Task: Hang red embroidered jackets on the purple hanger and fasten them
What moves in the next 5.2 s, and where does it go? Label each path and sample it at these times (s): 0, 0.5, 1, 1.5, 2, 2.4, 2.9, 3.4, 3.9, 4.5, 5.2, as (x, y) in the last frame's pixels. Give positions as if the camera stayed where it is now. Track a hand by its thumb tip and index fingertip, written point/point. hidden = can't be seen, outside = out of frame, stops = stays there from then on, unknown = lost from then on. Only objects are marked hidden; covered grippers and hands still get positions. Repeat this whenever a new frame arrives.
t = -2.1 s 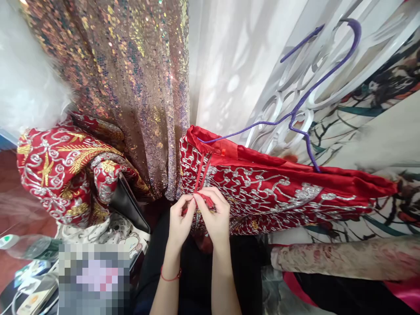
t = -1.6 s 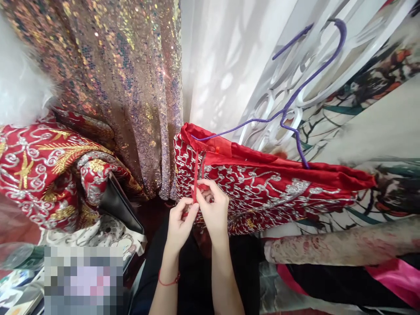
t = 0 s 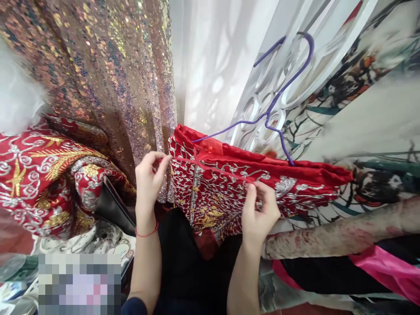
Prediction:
red embroidered skirt with drawstring: (236, 188) (242, 191) (249, 193) (248, 195) (230, 198) (235, 202) (248, 195) (250, 195) (229, 202) (232, 201) (230, 189)
left hand: (172, 160)/(169, 164) (200, 167)/(197, 162) (197, 159)/(195, 159) (187, 150)/(189, 155) (171, 154)/(177, 158) (203, 178)/(198, 175) (202, 164)/(198, 168) (194, 156)/(193, 159) (173, 137)/(173, 136) (171, 139)/(174, 132) (178, 135)/(182, 130)
right hand: (249, 187)/(247, 185) (203, 176)/(202, 166) (211, 164)/(203, 166) (208, 162)/(204, 165) (212, 167)/(208, 169) (206, 168)/(198, 165) (206, 160)/(201, 157) (215, 161)/(211, 159) (227, 156)/(221, 154) (232, 170)/(224, 164) (296, 167)/(297, 165)

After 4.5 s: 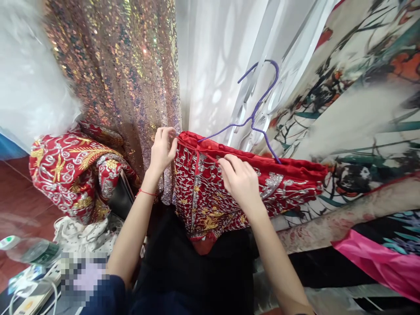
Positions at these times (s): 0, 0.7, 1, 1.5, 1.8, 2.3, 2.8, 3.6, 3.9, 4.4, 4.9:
red embroidered skirt with drawstring: (228, 194) (227, 185) (204, 199) stops
red jacket with gold embroidery: (79, 173) (79, 173) (79, 173) (83, 173) (84, 176) (87, 178) (91, 189) (151, 216) (148, 209) (148, 191) (159, 184)
left hand: (176, 140)/(179, 134) (182, 137)/(185, 133) (153, 155)/(155, 145) (110, 197)/(63, 182) unknown
right hand: (227, 165)/(220, 161) (282, 162)/(284, 162) (202, 177)/(204, 170) (84, 197)/(58, 185) (89, 204)/(71, 197) (78, 197)/(84, 195) (76, 153)/(89, 142) (161, 175)/(158, 163) (172, 162)/(160, 156) (176, 146)/(180, 148) (186, 133)/(185, 129)

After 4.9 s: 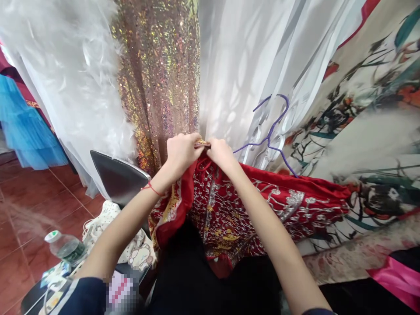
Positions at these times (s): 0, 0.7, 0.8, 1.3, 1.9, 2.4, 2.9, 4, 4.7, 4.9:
red jacket with gold embroidery: (180, 192) (190, 177) (189, 172) (208, 180) (222, 184) (230, 177) (227, 167) (216, 157) (213, 164) (209, 166)
left hand: (197, 144)/(195, 140) (182, 166)/(180, 174) (181, 154)/(181, 160) (227, 148)/(223, 154) (263, 132)/(261, 146) (253, 144)/(244, 153) (219, 190)/(210, 183) (193, 152)/(193, 143) (195, 178)/(197, 180) (186, 187)/(190, 187)
right hand: (207, 148)/(206, 145) (220, 146)/(223, 150) (222, 146)/(226, 149) (291, 151)/(283, 152) (259, 166)/(275, 177) (307, 162)/(301, 165) (303, 164)/(297, 168) (310, 158)/(309, 165) (299, 178)/(301, 187) (303, 182)/(306, 186)

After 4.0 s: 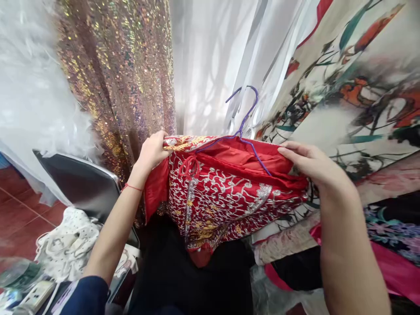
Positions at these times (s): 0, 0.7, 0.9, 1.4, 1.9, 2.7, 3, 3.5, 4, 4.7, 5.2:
red embroidered skirt with drawstring: (226, 197) (226, 197) (226, 197) (226, 197) (226, 197) (214, 191) (218, 187) (242, 202) (226, 191) stops
red jacket with gold embroidery: (190, 153) (188, 161) (184, 163) (188, 165) (183, 154) (191, 168) (196, 167) (206, 168) (206, 169) stops
left hand: (168, 148)/(168, 138) (171, 176)/(173, 178) (160, 187)/(164, 187) (165, 173)/(157, 166) (159, 137)/(157, 132) (281, 194)/(277, 183) (270, 193)/(262, 182) (267, 174)/(264, 169) (258, 203)/(271, 192) (240, 208)/(242, 203) (232, 231)/(230, 231)
right hand: (275, 151)/(275, 157) (266, 170)/(268, 178) (269, 174)/(272, 177) (269, 175)/(271, 178) (294, 160)/(294, 162) (279, 188)/(276, 185) (300, 182)/(296, 188) (297, 205)/(301, 206) (280, 222)/(281, 227) (243, 224)/(236, 214) (276, 189)/(280, 181)

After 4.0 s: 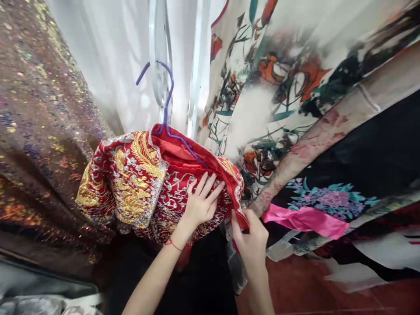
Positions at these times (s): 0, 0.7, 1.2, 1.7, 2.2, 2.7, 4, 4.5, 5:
red jacket with gold embroidery: (151, 179) (155, 183) (156, 180) (164, 194) (168, 203) (170, 197) (168, 212) (174, 216) (168, 216)
left hand: (214, 198)/(223, 185) (199, 210)/(201, 203) (199, 232)/(198, 231) (174, 229)/(177, 224) (157, 215)/(159, 219) (169, 213)/(169, 220) (161, 265)/(160, 274) (187, 268)/(192, 272) (151, 200)/(161, 182)
right hand: (235, 214)/(237, 218) (203, 228)/(195, 220) (224, 183)/(227, 173) (232, 190)/(243, 191) (217, 206)/(234, 192) (238, 186)/(238, 176) (146, 198)/(157, 189) (136, 197)/(133, 177) (186, 192)/(181, 177)

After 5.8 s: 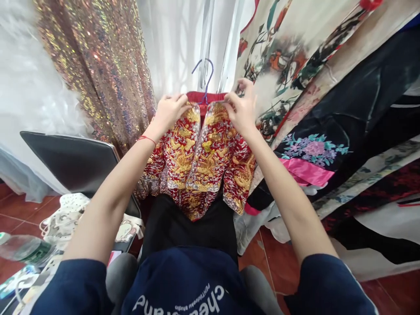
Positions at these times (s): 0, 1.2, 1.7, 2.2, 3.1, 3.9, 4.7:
left hand: (190, 109)/(187, 104) (164, 144)/(159, 138) (178, 186)/(178, 188) (192, 204)/(189, 206) stops
right hand: (222, 104)/(219, 100) (230, 149)/(228, 143) (200, 193)/(200, 198) (193, 205)/(194, 205) (196, 203)/(197, 202) (195, 206)/(197, 198) (194, 205)/(197, 206)

